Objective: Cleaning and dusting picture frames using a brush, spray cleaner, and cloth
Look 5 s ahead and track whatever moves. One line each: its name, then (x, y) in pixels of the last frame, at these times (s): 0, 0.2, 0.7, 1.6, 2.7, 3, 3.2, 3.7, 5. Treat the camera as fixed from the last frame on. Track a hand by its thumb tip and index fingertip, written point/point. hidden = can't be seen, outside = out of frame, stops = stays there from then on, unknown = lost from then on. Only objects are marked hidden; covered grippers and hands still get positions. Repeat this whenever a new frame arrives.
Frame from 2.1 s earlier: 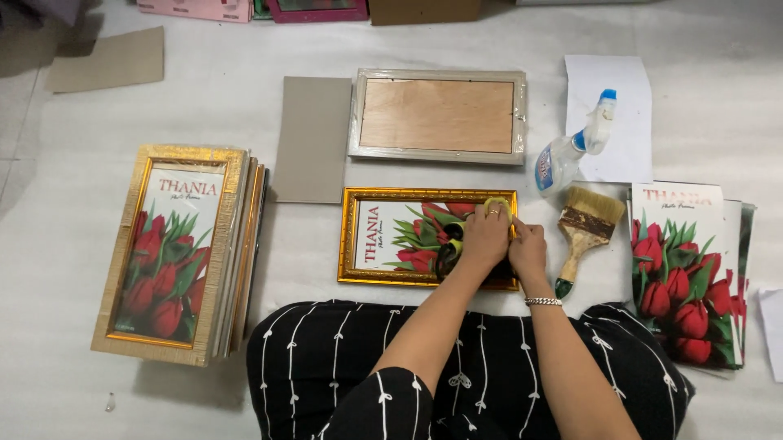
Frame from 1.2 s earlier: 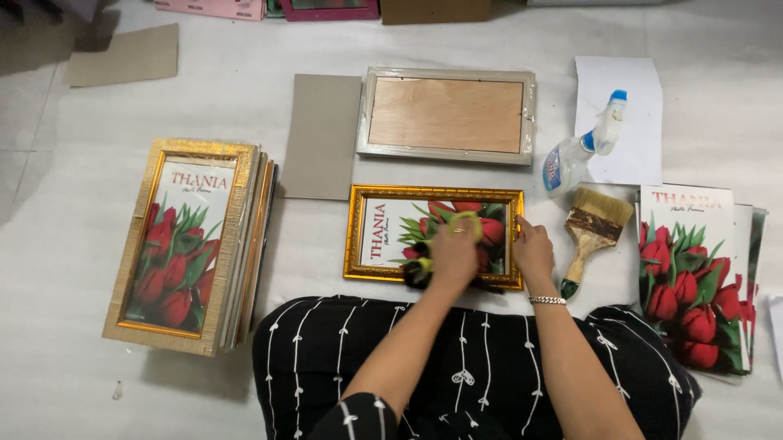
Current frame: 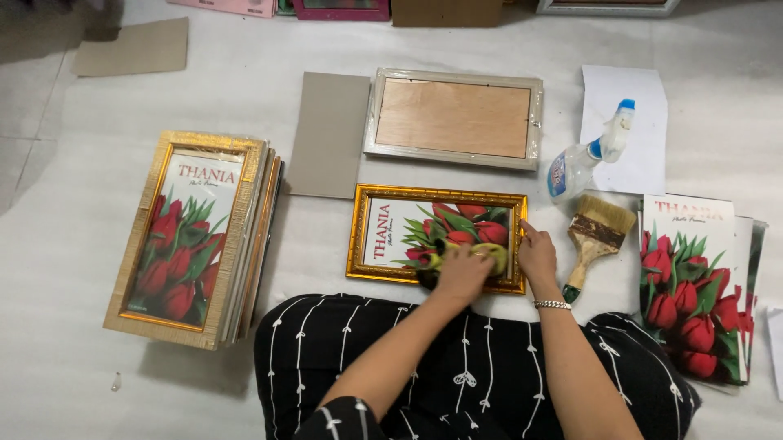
yellow-green cloth with black trim: (460, 257) (379, 256) (442, 256) (359, 257) (360, 256) (462, 259) (451, 255) (398, 247) (415, 233)
left hand: (482, 266)/(488, 260) (405, 268)/(415, 251) (464, 267)/(475, 253) (390, 262)/(399, 257) (396, 257)/(403, 249) (488, 270)/(497, 259) (471, 268)/(480, 253) (420, 245)/(418, 223) (432, 224)/(422, 204)

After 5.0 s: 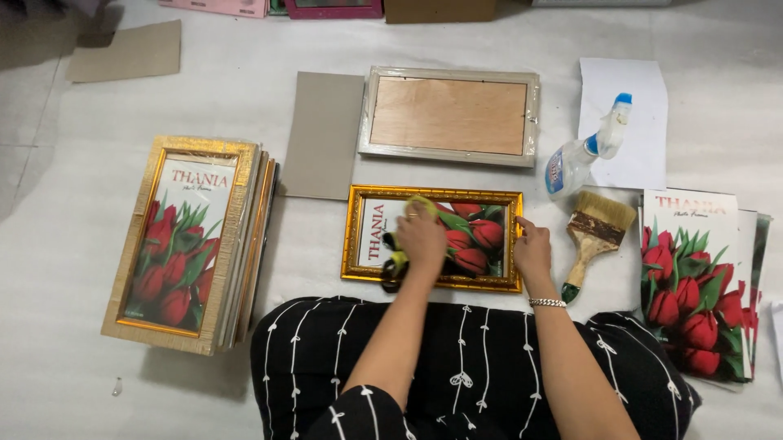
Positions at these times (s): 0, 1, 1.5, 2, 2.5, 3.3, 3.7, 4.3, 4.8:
yellow-green cloth with black trim: (410, 232) (445, 214) (432, 236) (404, 252) (392, 251) (358, 254) (363, 224) (356, 241) (390, 264)
left hand: (427, 223)/(416, 203) (457, 228)/(470, 218) (440, 250)/(452, 239) (412, 261)/(426, 252) (398, 261)/(415, 252) (376, 260)/(382, 242) (380, 219)/(374, 202) (375, 230)/(371, 215) (410, 273)/(420, 256)

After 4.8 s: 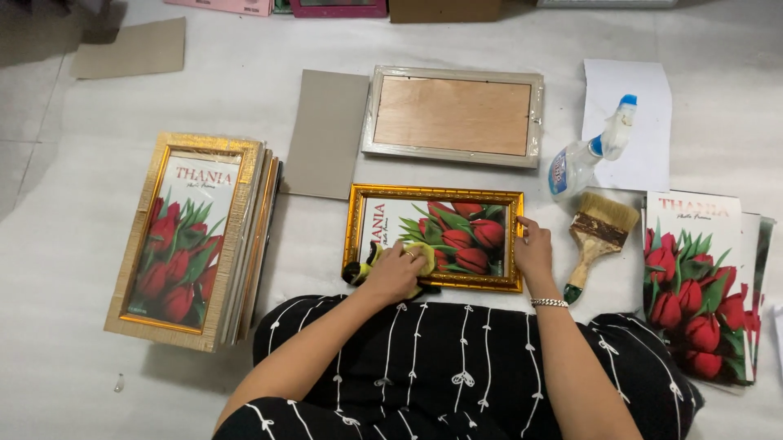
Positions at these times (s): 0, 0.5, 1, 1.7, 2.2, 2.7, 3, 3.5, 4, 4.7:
yellow-green cloth with black trim: (391, 263) (430, 234) (451, 223) (456, 240) (462, 257) (363, 237) (437, 233) (410, 230) (439, 243) (357, 236)
left hand: (411, 272)/(421, 255) (452, 239)/(459, 225) (478, 226)/(488, 207) (488, 244)/(499, 231) (488, 267)/(498, 255) (384, 229)/(380, 208) (456, 228)/(457, 211) (427, 229)/(428, 207) (456, 242)/(459, 221) (371, 240)/(375, 217)

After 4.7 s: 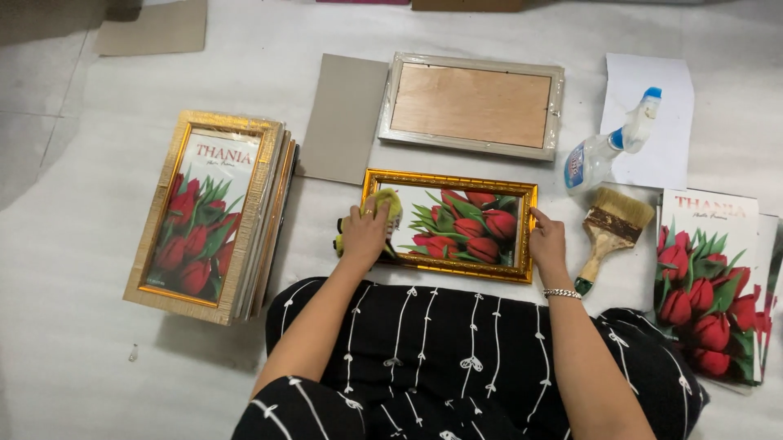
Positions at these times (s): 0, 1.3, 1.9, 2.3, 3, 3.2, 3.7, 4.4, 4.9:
yellow-green cloth with black trim: (367, 221) (408, 197) (498, 251) (392, 261) (364, 191) (369, 191) (353, 252) (324, 234) (324, 234)
left hand: (381, 226)/(385, 203) (432, 191)/(428, 175) (511, 260)/(523, 246) (408, 270)/(422, 271) (379, 192)/(378, 174) (385, 188)/(382, 168) (355, 254)/(358, 238) (389, 230)/(375, 207) (389, 226)/(368, 205)
right hand: (538, 232)/(534, 209) (536, 231)/(533, 212) (572, 210)/(560, 217) (555, 211)/(551, 216) (547, 214)/(550, 214) (546, 214)/(550, 213) (540, 220)/(551, 214) (539, 232)/(547, 229) (536, 229)/(545, 224)

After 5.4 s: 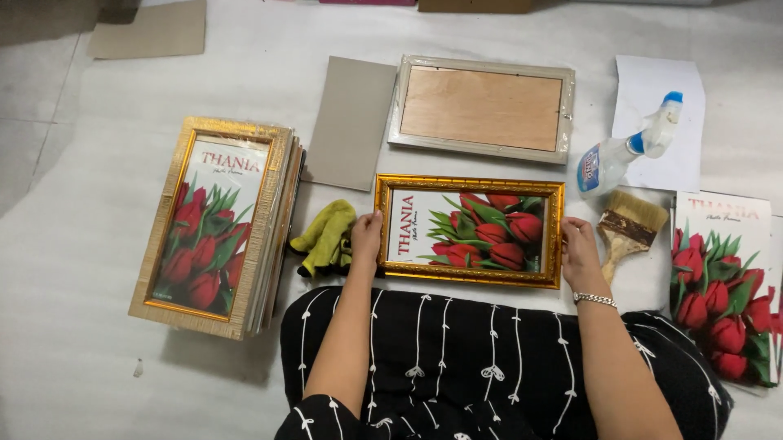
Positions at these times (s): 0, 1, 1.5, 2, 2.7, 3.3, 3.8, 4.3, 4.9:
shiny gold picture frame with tulip print: (470, 231) (480, 226) (473, 257) (456, 228) (457, 199) (481, 194) (445, 137) (468, 76) (470, 73)
left hand: (378, 213)/(380, 217) (355, 210)/(373, 202) (360, 238)/(373, 240) (366, 236)/(358, 224) (356, 204)/(373, 197) (375, 211)/(385, 199) (357, 152)/(370, 158) (396, 102)/(396, 103) (407, 119)/(396, 106)
right hand: (564, 218)/(569, 217) (605, 209)/(576, 219) (588, 241)/(575, 250) (575, 237)/(576, 236) (565, 232)/(573, 210) (575, 209)/(576, 191) (567, 178)/(552, 176) (575, 122)/(572, 125) (558, 126)/(576, 120)

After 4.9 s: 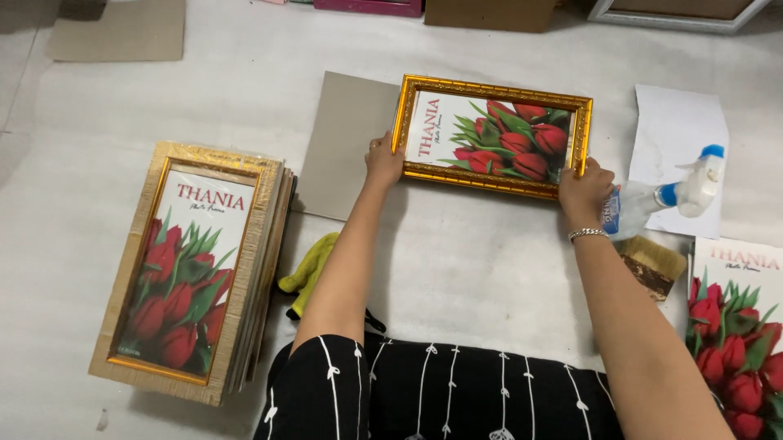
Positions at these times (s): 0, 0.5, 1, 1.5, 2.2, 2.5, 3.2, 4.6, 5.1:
shiny gold picture frame with tulip print: (492, 137) (450, 229) stops
plastic-wrapped beige-gold picture frame with tulip print: (187, 268) (187, 268) (187, 268) (212, 254) (256, 277) (403, 268) (494, 279) (484, 264) (483, 260)
left hand: (402, 151)/(390, 134) (357, 289)/(336, 261) (271, 342)/(228, 339) (247, 357)/(202, 374) (188, 391)/(164, 381) (281, 337)/(260, 312) (388, 255)/(393, 269) (393, 262)/(382, 256) (392, 259)/(384, 257)
right hand: (568, 167)/(587, 161) (454, 287)/(460, 265) (357, 246)/(356, 238) (309, 159)/(312, 142) (397, 190)/(405, 174) (559, 229)/(541, 231) (599, 286)/(595, 293) (571, 284)/(578, 285) (622, 303)/(649, 301)

